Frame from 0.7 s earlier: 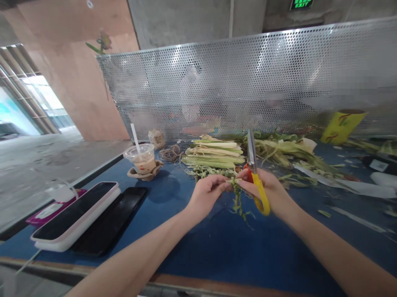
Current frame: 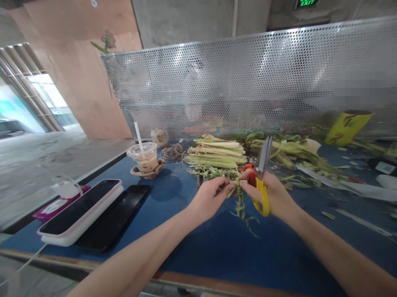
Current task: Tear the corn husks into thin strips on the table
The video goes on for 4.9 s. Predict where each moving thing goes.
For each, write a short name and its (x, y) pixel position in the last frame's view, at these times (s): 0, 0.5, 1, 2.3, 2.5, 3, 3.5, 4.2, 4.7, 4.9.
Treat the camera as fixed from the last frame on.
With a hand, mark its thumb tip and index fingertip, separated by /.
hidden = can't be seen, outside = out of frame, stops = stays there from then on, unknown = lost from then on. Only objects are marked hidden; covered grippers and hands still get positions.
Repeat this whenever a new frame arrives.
red and yellow scissors: (259, 179) (260, 176) (254, 180) (251, 178) (252, 175) (266, 168) (246, 194) (243, 200) stops
twisted green husk strip: (240, 196) (242, 194) (238, 196) (228, 175) (226, 174) (228, 173) (212, 168) (227, 177) (224, 177) (230, 188)
left hand: (234, 185)/(235, 194) (236, 186)/(238, 175) (236, 192)/(236, 192) (225, 172)/(226, 167) (222, 169)/(221, 167) (220, 168)/(218, 166) (203, 163)/(202, 157) (225, 176)/(228, 171) (219, 179)/(217, 157) (233, 194)/(243, 175)
right hand: (241, 184)/(242, 181) (242, 183)/(244, 183) (240, 187)/(242, 185) (230, 185)/(244, 181) (234, 185)/(244, 179) (245, 175)/(255, 174) (253, 201)/(248, 189) (236, 191)/(228, 187) (244, 181)/(245, 182) (241, 186)/(243, 187)

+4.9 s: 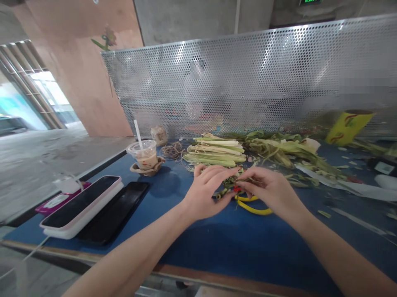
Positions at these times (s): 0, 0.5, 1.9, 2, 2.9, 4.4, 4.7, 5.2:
twisted green husk strip: (227, 186) (227, 186) (224, 183) (223, 183) (225, 191) (227, 177) (222, 177) hidden
left hand: (229, 191)/(240, 173) (230, 187)/(229, 164) (227, 184)/(214, 149) (225, 187)/(221, 156) (227, 190)/(231, 170) (222, 172)/(220, 178) (199, 156)/(203, 150) (207, 166)/(200, 153)
right hand: (237, 184)/(240, 185) (237, 181)/(241, 183) (243, 177)/(252, 184) (239, 181)/(242, 180) (237, 180)/(242, 192) (232, 190)/(233, 191) (240, 181)/(242, 181) (235, 162)/(239, 168)

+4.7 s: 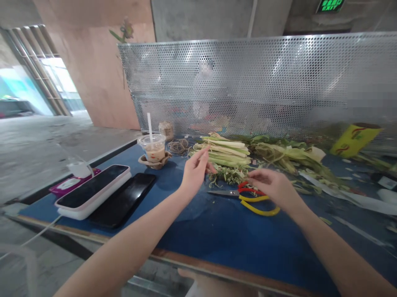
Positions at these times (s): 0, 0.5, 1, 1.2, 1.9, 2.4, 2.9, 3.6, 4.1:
wide pale corn husk: hidden (220, 141) (220, 141) (220, 141) (219, 135) (225, 124) (213, 144) (242, 160) (249, 162)
left hand: (209, 153)/(212, 149) (213, 164)/(208, 151) (223, 179)/(229, 163) (227, 183)/(232, 171) (228, 183)/(230, 176) (224, 179)/(226, 174) (209, 157)/(216, 147) (227, 172)/(228, 183) (230, 180)/(235, 169)
right hand: (247, 181)/(247, 181) (242, 163)/(244, 169) unknown

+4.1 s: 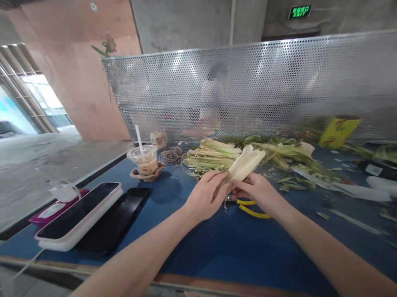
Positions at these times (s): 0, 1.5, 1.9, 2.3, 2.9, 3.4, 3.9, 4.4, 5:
wide pale corn husk: (241, 168) (247, 169) (240, 173) (236, 174) (228, 185) (227, 185) (236, 177) (262, 159) (276, 155)
ragged pale husk strip: hidden hidden hidden hidden hidden (205, 171) (196, 180) (215, 191) (227, 196)
left hand: (225, 186)/(229, 174) (230, 190)/(235, 184) (225, 184)/(226, 179) (220, 180)/(222, 181) (222, 179)/(224, 179) (207, 164)/(207, 169) (194, 159)/(191, 164) (218, 206)/(213, 181) (223, 204)/(215, 174)
right hand: (231, 182)/(230, 180) (240, 170)/(236, 177) (237, 183)/(228, 172) (236, 179)/(231, 175) (233, 183)/(228, 184) (235, 181)/(233, 183) (242, 178)/(239, 176) (269, 161)/(267, 159) (269, 153)/(265, 153)

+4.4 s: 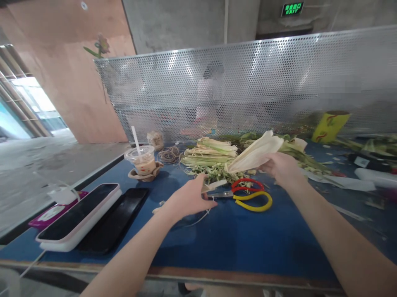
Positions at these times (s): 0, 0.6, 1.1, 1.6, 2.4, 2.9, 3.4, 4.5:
wide pale corn husk: (254, 154) (259, 151) hidden hidden (214, 175) (215, 179) (227, 196) (229, 213)
ragged pale husk strip: (212, 187) (224, 192) (327, 168) hidden hidden hidden hidden hidden
left hand: (216, 202)/(210, 178) (221, 199)/(213, 171) (368, 164)/(370, 164) (308, 116)/(303, 131) (215, 170)/(214, 173) (214, 174)/(212, 182) (220, 179)/(216, 190) (218, 173)/(217, 183)

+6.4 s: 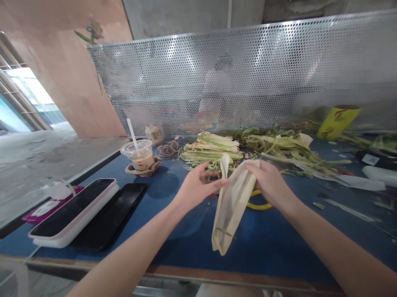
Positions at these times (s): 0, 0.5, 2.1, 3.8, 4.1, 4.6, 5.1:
wide pale corn husk: (234, 206) (231, 202) hidden hidden (240, 216) (235, 229) (238, 233)
thin pale husk strip: (223, 181) (222, 183) (202, 175) hidden hidden hidden hidden
left hand: (227, 180)/(211, 160) (226, 188)/(216, 165) (207, 167)/(209, 167) (226, 183)/(226, 186) (236, 186)/(229, 191) (226, 177)/(224, 185) (236, 184)/(225, 189)

